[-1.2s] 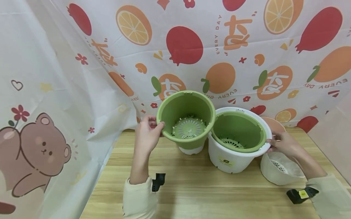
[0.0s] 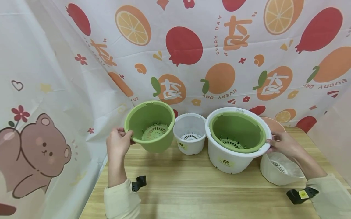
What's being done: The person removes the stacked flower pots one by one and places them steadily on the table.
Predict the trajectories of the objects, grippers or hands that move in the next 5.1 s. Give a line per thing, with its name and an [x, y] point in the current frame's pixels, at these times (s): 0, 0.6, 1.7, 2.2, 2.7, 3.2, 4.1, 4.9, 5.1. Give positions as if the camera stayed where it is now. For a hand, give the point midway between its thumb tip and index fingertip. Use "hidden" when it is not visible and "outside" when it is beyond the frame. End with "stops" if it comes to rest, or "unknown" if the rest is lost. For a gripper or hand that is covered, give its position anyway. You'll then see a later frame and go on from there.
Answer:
small green flower pot: [151, 127] [150, 130] [153, 134] [154, 136] [153, 134] stops
left hand: [118, 131] [118, 134] [127, 140] [129, 141] [129, 138] [128, 136] [127, 136] [134, 133] [139, 133]

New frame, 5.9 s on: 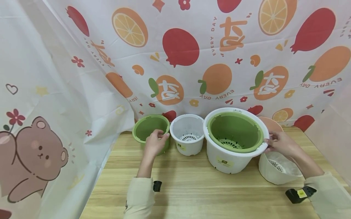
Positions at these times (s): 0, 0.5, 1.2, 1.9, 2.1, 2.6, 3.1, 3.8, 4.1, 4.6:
left hand: [157, 133] [170, 134] [190, 132] [200, 131] [201, 131] [204, 133] [207, 134] [206, 131] stops

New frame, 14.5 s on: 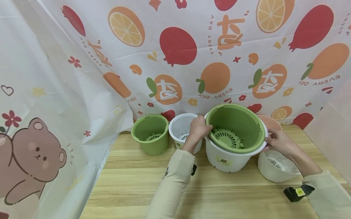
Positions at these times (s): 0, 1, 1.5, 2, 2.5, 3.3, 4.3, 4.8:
large green flower pot: [235, 130] [236, 128] [236, 125] [237, 121] [237, 116] [239, 109] [209, 106] [188, 110]
left hand: [199, 126] [199, 128] [199, 124] [198, 119] [197, 114] [194, 109] [165, 110] [147, 117]

